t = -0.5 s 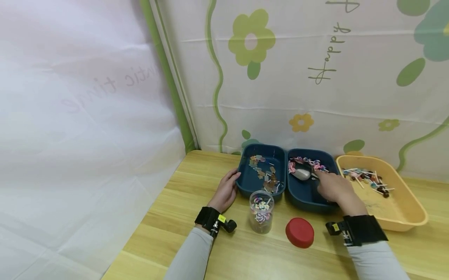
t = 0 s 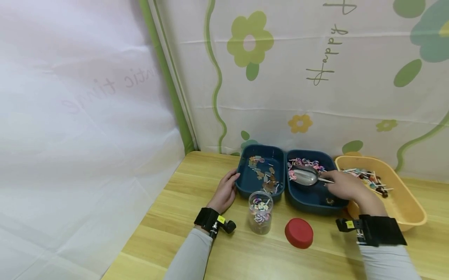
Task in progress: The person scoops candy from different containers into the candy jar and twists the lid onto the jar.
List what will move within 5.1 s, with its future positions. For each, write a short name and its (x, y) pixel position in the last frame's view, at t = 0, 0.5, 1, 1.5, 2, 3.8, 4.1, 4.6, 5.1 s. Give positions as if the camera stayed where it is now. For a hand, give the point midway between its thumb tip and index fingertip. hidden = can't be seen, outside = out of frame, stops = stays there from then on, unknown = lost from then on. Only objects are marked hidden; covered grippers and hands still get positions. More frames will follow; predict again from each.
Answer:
metal scoop: (307, 177) (309, 159) (311, 164) (296, 196) (298, 197) (320, 173) (316, 171) (310, 175) (309, 175)
right hand: (326, 182) (323, 174) (341, 180) (319, 198) (321, 199) (335, 183) (329, 181) (323, 180) (326, 178)

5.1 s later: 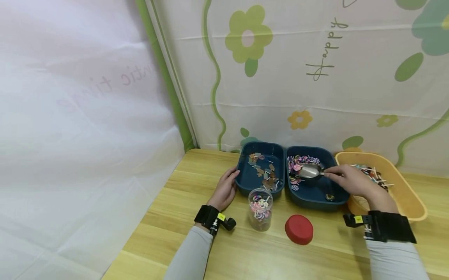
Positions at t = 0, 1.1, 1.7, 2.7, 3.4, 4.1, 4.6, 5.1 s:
metal scoop: (309, 172) (312, 166) (304, 179) (297, 195) (344, 179) hidden hidden (379, 180)
right hand: (326, 175) (337, 174) (337, 181) (322, 194) (382, 185) unknown

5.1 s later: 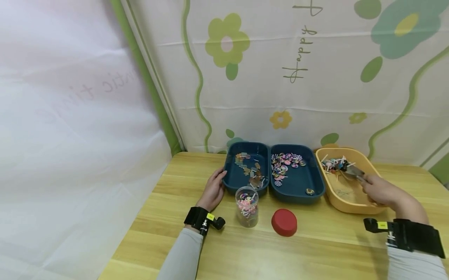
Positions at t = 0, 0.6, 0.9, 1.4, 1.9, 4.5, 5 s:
metal scoop: (353, 171) (354, 164) (363, 157) (378, 148) (332, 166) hidden hidden
right hand: (363, 187) (369, 184) (379, 178) (401, 172) (367, 187) unknown

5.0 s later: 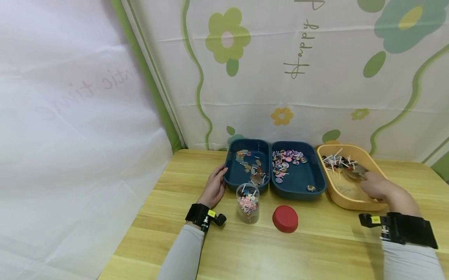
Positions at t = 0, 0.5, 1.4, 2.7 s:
metal scoop: hidden hidden (346, 160) (282, 190)

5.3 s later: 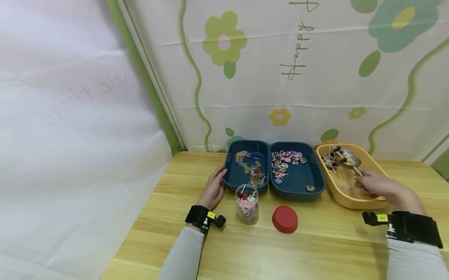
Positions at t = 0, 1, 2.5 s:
metal scoop: (349, 159) (304, 172) (309, 173)
right hand: (361, 181) (333, 188) (342, 180)

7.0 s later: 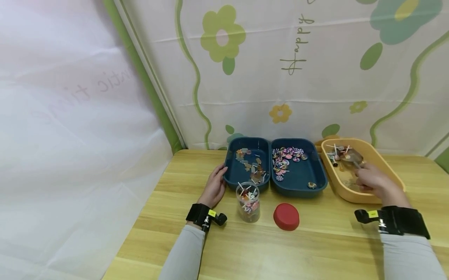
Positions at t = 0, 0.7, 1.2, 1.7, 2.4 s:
metal scoop: (353, 159) (351, 156) (349, 154) (341, 152) (290, 173)

